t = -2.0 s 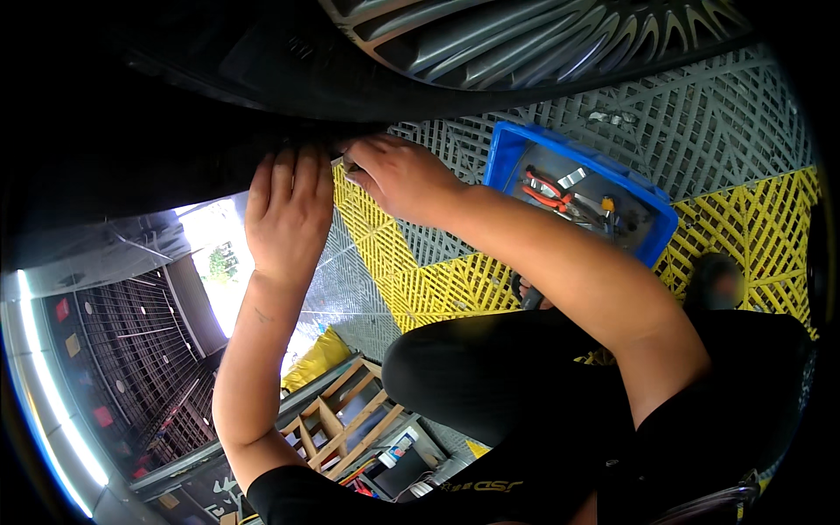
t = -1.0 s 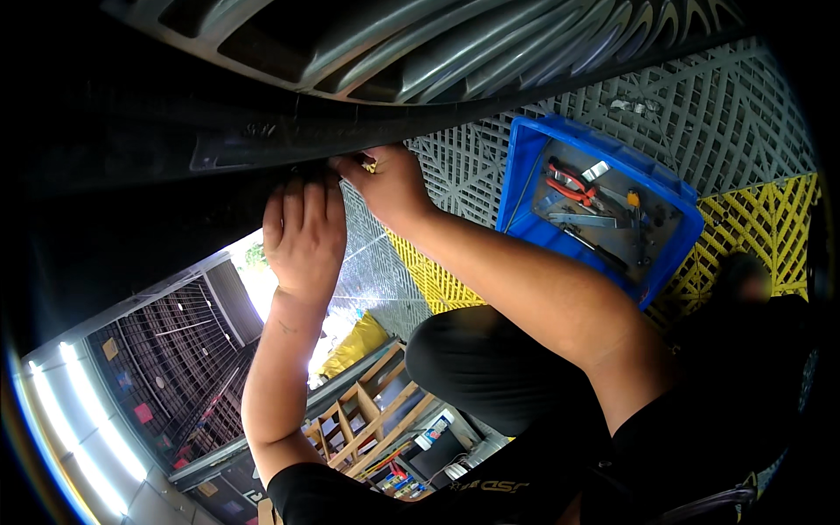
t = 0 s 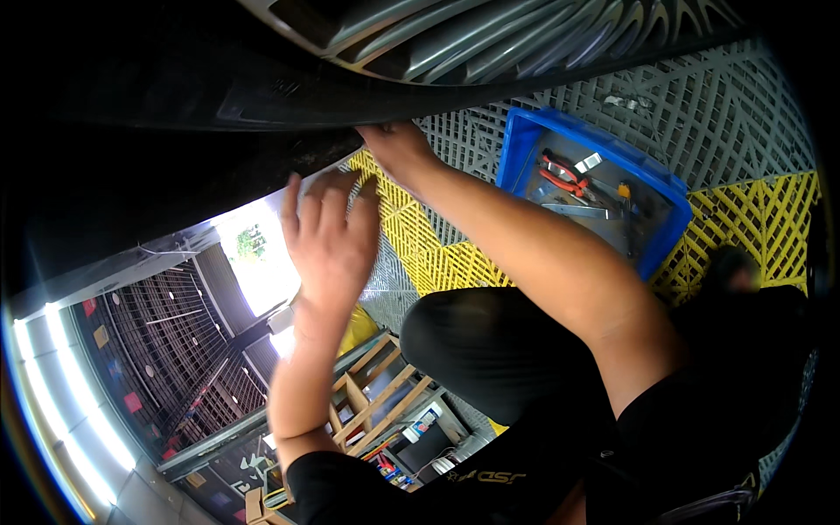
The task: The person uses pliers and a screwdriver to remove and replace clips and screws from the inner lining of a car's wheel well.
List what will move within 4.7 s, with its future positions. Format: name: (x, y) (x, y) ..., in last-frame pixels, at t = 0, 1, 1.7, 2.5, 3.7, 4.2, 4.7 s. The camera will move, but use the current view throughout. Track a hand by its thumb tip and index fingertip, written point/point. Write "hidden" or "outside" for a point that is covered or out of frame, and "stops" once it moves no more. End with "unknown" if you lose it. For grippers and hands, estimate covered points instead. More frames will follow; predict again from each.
left hand: (363, 197)/(364, 181) (518, 221)/(518, 196) (478, 193)/(461, 161) (505, 238)/(489, 194) (300, 194)/(253, 216) unknown
right hand: (347, 127)/(352, 120) (336, 143)/(345, 139) (518, 182)/(513, 171) (647, 207)/(645, 204) (263, 171)/(257, 162) (254, 187)/(246, 178) (258, 184)/(252, 177)

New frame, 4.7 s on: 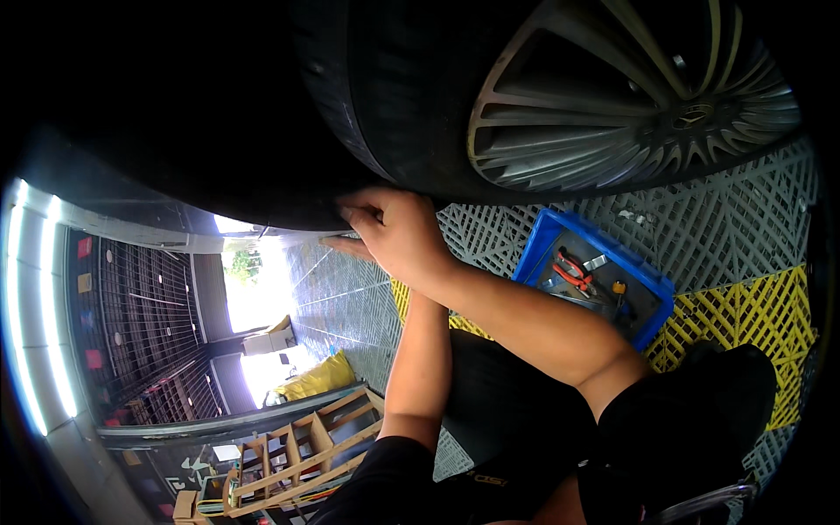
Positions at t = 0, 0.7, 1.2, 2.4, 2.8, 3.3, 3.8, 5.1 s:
orange-handled pliers: (575, 276) (575, 276) (575, 276) (564, 269) (552, 269) (470, 282) (450, 232) (438, 212)
left hand: (386, 223)/(335, 231) (381, 232)/(329, 238) (392, 229)/(332, 237) (425, 255)/(406, 223) (468, 242)/(464, 223) (443, 222)/(468, 227) (435, 203)/(465, 202) (442, 196)/(459, 186)
right hand: (349, 212)/(342, 204) (348, 204)/(349, 203) (342, 203)/(349, 203) (579, 268)/(578, 251) (556, 251)/(559, 235) (460, 252)/(460, 239) (448, 236)/(451, 236) (446, 230)/(467, 222)

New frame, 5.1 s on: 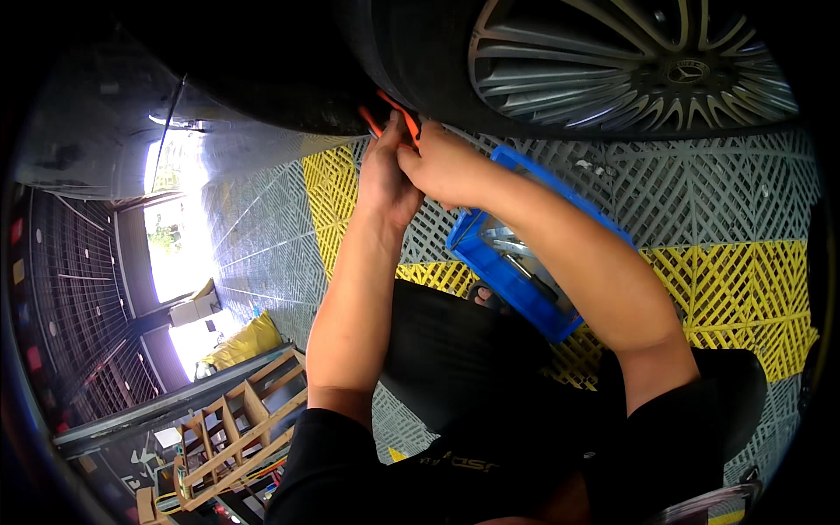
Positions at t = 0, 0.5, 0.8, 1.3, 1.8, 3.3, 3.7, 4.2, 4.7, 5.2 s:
orange-handled pliers: (398, 122) (404, 119) (408, 125) (368, 107) (352, 99) (348, 98) (341, 99) (337, 99) (325, 99) (417, 150)
left hand: (396, 116)/(416, 107) (398, 113)/(417, 110) (401, 116)/(421, 111) (334, 105)/(363, 86) (316, 92)/(349, 73) (301, 110)/(323, 70) (290, 108)/(308, 71) (277, 113)/(295, 73) (274, 115)/(301, 73) (399, 142)/(367, 95)
right hand: (399, 151)/(421, 148) (401, 145)/(424, 163) (410, 152)/(416, 155) (373, 146)/(398, 136) (365, 137)/(399, 134) (369, 140)/(396, 118) (368, 141)/(393, 116) (367, 143)/(390, 116) (358, 137)/(386, 115) (430, 173)/(448, 148)

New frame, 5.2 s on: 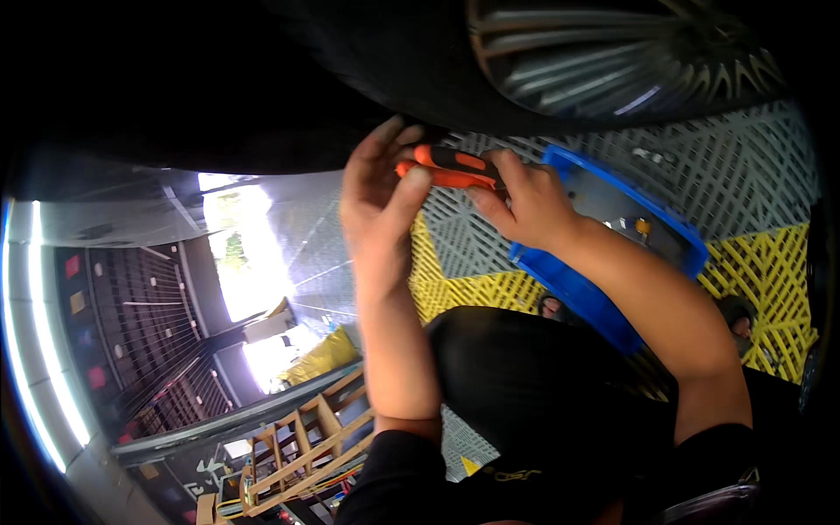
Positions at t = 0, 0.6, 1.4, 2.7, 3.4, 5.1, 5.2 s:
orange-handled pliers: (454, 168) (585, 259) (540, 236) (535, 222) (523, 218) stops
blue plastic tool bin: (610, 243) (615, 239) (540, 220) stops
black-handled socket screwdriver: hidden (538, 256) (538, 256) (538, 256) (529, 247) (515, 185) (517, 191)
left hand: (425, 169)/(386, 121) (539, 225)/(528, 212) (482, 195)/(476, 186) (515, 193)/(519, 187) (518, 189)/(520, 186) (521, 204)/(523, 201) (512, 197)/(520, 194)
right hand: (471, 192)/(486, 162) (616, 270)/(621, 257) (585, 239)/(580, 231) (561, 195)/(549, 173) (554, 256)/(551, 248) (537, 196)/(534, 183) (537, 204)/(533, 192)

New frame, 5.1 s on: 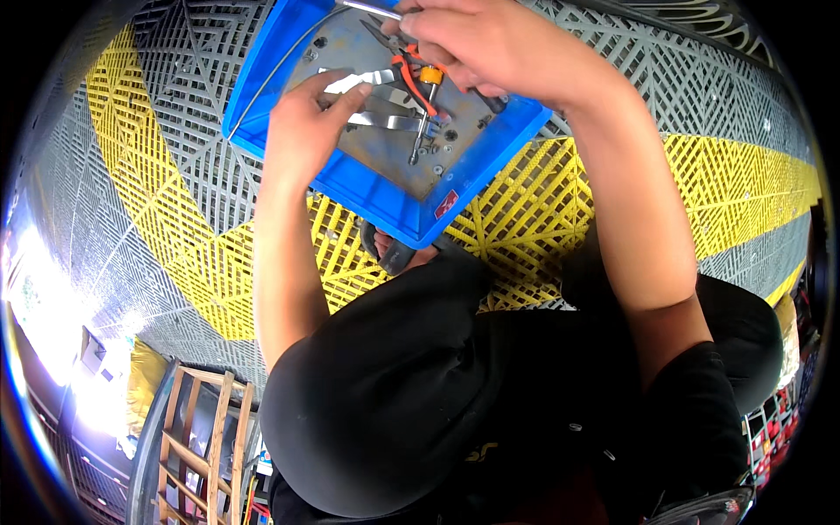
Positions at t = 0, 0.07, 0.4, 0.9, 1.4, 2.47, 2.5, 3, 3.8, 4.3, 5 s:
blue plastic tool bin: (383, 112) (383, 112) (383, 112) (383, 112) (383, 112) (383, 112) (383, 112) (371, 102) (166, 159) stops
black-handled socket screwdriver: (391, 14) (389, 29) (355, 110) (349, 106) (378, 75) (426, 62) (434, 59) (420, 23) (367, 26) (455, 36) (451, 39)
left hand: (349, 81)/(346, 81) (333, 71)/(340, 71) (267, 80)/(282, 62) (232, 75)/(263, 57) (334, 75)/(325, 97) (315, 94)/(314, 94) (322, 109)/(318, 109) (331, 104)/(327, 85) (105, 200)/(91, 156) outside outside
right hand: (414, 48)/(395, 35) (407, 65)/(389, 51) (374, 119)/(364, 107) (366, 118)/(358, 103) (379, 88)/(358, 80) (455, 74)/(457, 54) (472, 72)/(475, 52) (450, 51)/(458, 25) (381, 46)/(393, 37) (455, 59)/(465, 58) (446, 60)/(458, 60)

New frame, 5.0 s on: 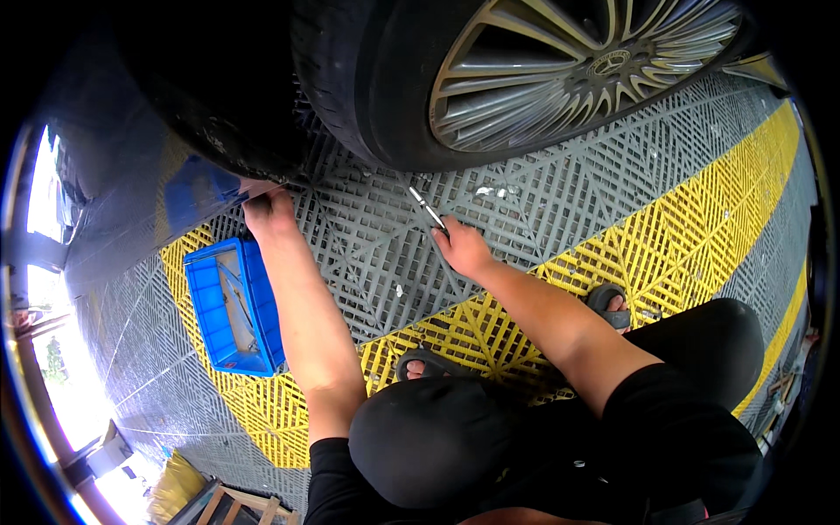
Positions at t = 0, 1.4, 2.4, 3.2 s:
left hand: (238, 172)/(243, 152) (249, 151)/(258, 131) (246, 142)/(261, 121) (282, 130)/(298, 114)

